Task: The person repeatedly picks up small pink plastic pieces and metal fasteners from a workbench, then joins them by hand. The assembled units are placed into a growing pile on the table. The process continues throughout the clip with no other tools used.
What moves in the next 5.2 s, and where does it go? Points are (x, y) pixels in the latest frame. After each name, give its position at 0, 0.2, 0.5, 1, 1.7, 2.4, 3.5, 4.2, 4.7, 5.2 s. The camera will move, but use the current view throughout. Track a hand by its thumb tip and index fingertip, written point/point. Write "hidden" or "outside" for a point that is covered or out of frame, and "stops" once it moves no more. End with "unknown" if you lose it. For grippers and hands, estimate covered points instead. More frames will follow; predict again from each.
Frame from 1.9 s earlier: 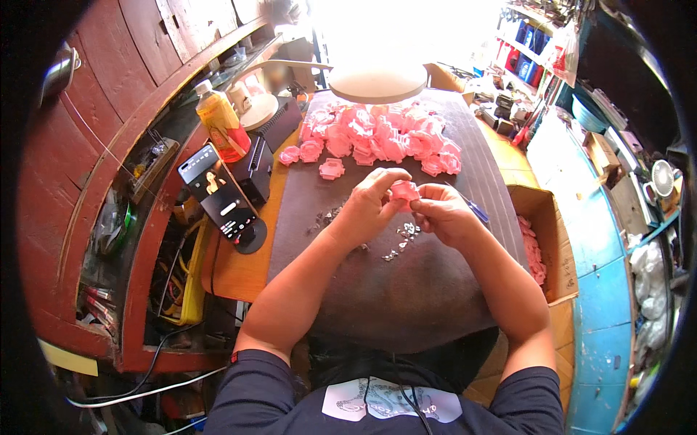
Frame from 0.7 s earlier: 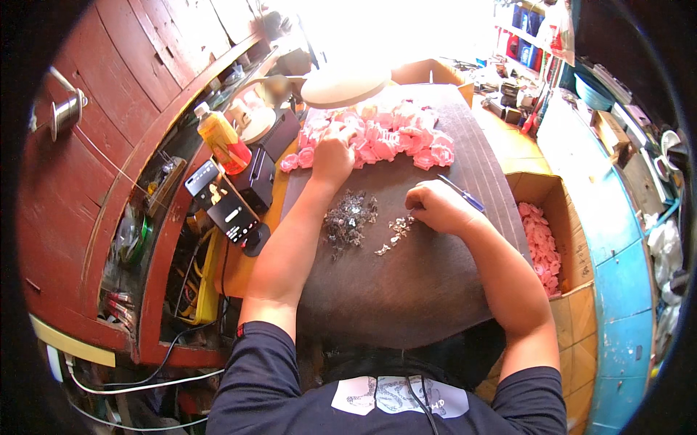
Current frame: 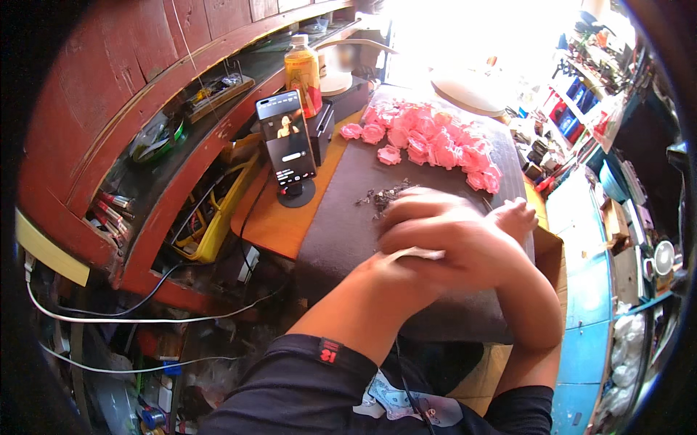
pink plastic piece: hidden hidden hidden hidden (430, 187) (431, 224) (437, 217) (438, 217) (438, 217) (434, 205)
left hand: (515, 227)/(515, 222) (530, 254)/(531, 250) (523, 256)/(524, 254) (462, 161)/(466, 154) (429, 176)/(433, 170) (441, 207)/(443, 204) (439, 205)/(444, 200) (439, 205)/(445, 201) (439, 205)/(443, 202) (433, 191)/(433, 188)
right hand: (404, 261)/(391, 249) (373, 299)/(371, 288) (369, 290)/(367, 276) (463, 216)/(465, 208) (442, 224)/(445, 220) (448, 210)/(447, 208) (447, 209)/(449, 205) (447, 209)/(448, 205) (447, 209)/(448, 205) (453, 203)/(451, 204)

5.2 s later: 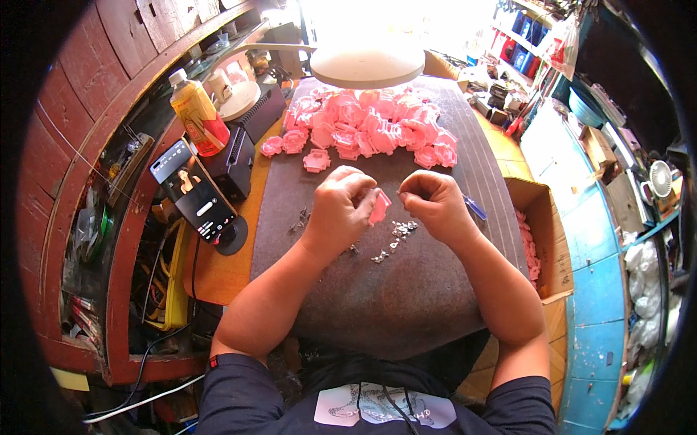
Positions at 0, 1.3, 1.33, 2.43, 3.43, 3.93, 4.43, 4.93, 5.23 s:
pink plastic piece: (378, 207) (385, 193) (385, 192) (384, 191) (381, 196) (381, 199) (382, 195) (358, 175) (365, 203)
left hand: (373, 191)/(372, 187) (375, 195)/(368, 181) (375, 195)/(368, 180) (374, 192)/(369, 171) (381, 203)/(378, 180) (382, 206)/(378, 188) (383, 202)/(378, 180) (356, 174)/(353, 154) (370, 187)/(369, 183)
right hand: (401, 198)/(399, 199) (395, 206)/(401, 205) (395, 206)/(402, 205) (397, 193)/(395, 194) (393, 196)/(392, 199) (393, 200)/(395, 204) (390, 202)/(384, 198) (375, 216)/(376, 212) (388, 207)/(390, 201)

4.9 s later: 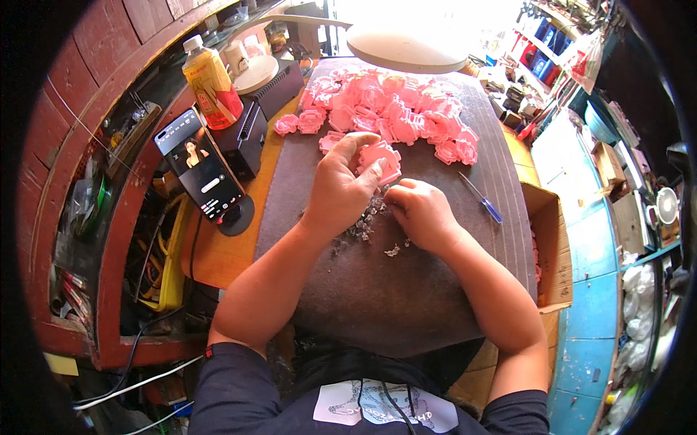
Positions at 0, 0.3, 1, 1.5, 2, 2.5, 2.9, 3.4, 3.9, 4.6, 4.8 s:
pink plastic piece: (379, 163) (383, 193) (389, 208) (394, 218) (402, 185) (405, 185) (402, 177) (404, 183) (405, 179) hidden hidden
small metal fastener: hidden (400, 198) (409, 202) (415, 188) hidden hidden hidden hidden hidden hidden hidden
left hand: (377, 162)/(376, 140) (390, 177)/(389, 173) (400, 214)/(397, 208) (401, 195)/(399, 195) (391, 186)/(394, 164) (397, 189)/(399, 167) (395, 180)/(395, 159) (401, 189)/(405, 164) (399, 186)/(400, 161) (339, 146)/(330, 133) (352, 148)/(341, 132)
right hand: (390, 207)/(392, 203) (405, 200)/(407, 193) (409, 200)/(408, 203) (421, 191)/(420, 192) (412, 194)/(415, 194) (409, 198)/(415, 200) (410, 202)/(409, 193) (403, 195)/(400, 184) (412, 187)/(407, 193) (419, 192)/(418, 185) (420, 210)/(420, 204)

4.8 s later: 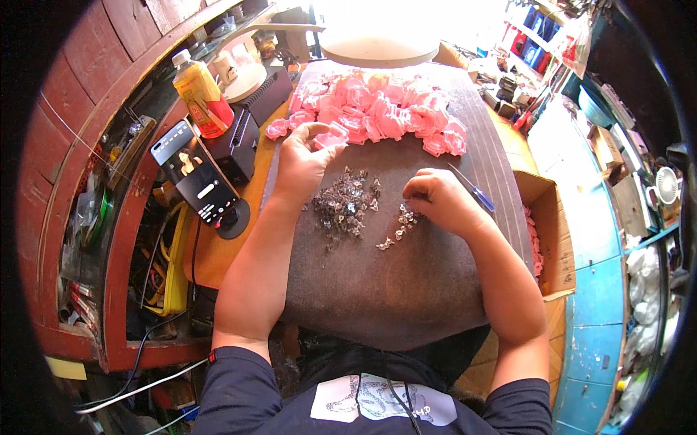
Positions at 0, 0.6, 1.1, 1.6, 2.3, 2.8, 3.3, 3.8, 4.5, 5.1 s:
pink plastic piece: (330, 138) (363, 165) (380, 185) (383, 190) (388, 200) (388, 194) (384, 183) (385, 186) (383, 178) (385, 180)
left hand: (340, 147)/(329, 132) (365, 162)/(358, 140) (383, 176)/(380, 164) (388, 177)/(387, 174) (392, 183)/(392, 180) (389, 180)/(391, 176) (387, 191)/(389, 169) (387, 193)/(391, 171) (385, 186)/(391, 163) (387, 187)/(392, 164)
right hand: (410, 203)/(411, 197) (407, 186)/(410, 186) (407, 180)/(409, 184) (399, 193)/(404, 192) (395, 199)/(404, 197) (391, 191)/(396, 197) (398, 183)/(400, 188) (396, 186)/(394, 188) (390, 186)/(390, 183) (391, 187)/(393, 185)

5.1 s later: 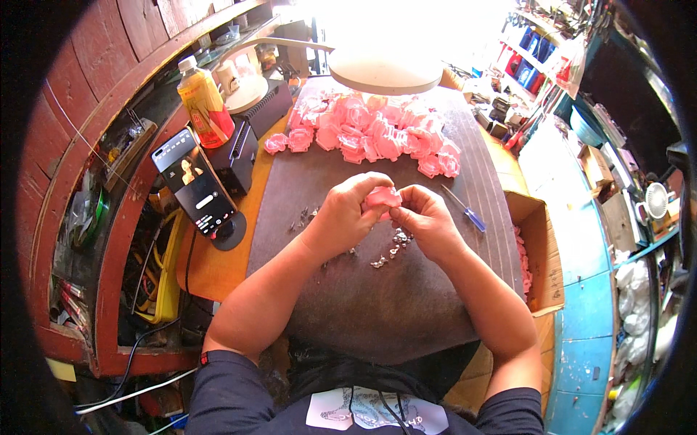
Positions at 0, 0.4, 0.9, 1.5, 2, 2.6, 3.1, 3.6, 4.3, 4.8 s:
pink plastic piece: (382, 200) (383, 202) (356, 172) (375, 208) (378, 234) (375, 239) (376, 239) (385, 200) stops
left hand: (383, 207)/(388, 184) (383, 206)/(389, 185) (357, 172)/(355, 153) (378, 207)/(380, 197) (390, 222)/(392, 218) (388, 227)/(388, 228) (391, 226)/(391, 225) (376, 200)/(382, 184) (381, 201)/(386, 182) (382, 199)/(386, 178)
right hand: (386, 207)/(388, 205) (388, 208)/(386, 204) (380, 226)/(380, 219) (392, 206)/(393, 209) (395, 213)/(396, 211) (396, 222)/(395, 220) (397, 220)/(396, 218) (400, 206)/(401, 204) (396, 210)/(397, 206) (397, 215)/(397, 206)

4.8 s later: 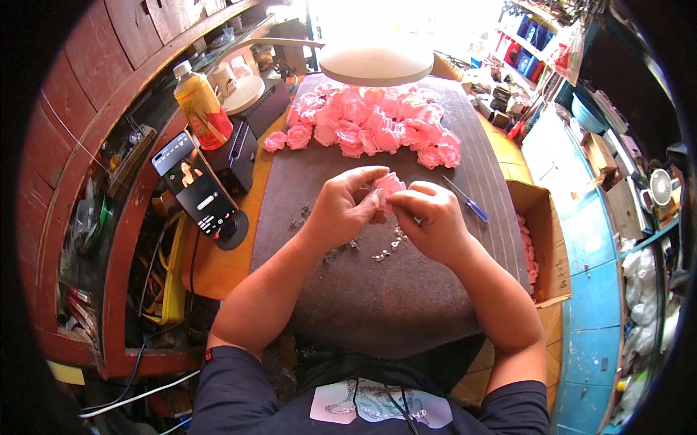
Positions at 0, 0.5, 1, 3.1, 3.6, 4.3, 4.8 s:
pink plastic piece: (428, 158) (428, 158) (428, 158) (386, 191) (374, 187) (385, 224) (380, 222)
left hand: (382, 192)/(386, 171) (384, 199)/(385, 172) (384, 197)/(384, 173) (388, 188)/(382, 172) (378, 186)/(375, 166) (394, 204)/(396, 213) (389, 197)/(396, 204)
right hand: (398, 208)/(397, 198) (392, 205)/(389, 201) (393, 199)/(391, 196) (408, 184)/(400, 177) (402, 223)/(407, 221) (402, 201)/(405, 197) (401, 198)/(400, 193)

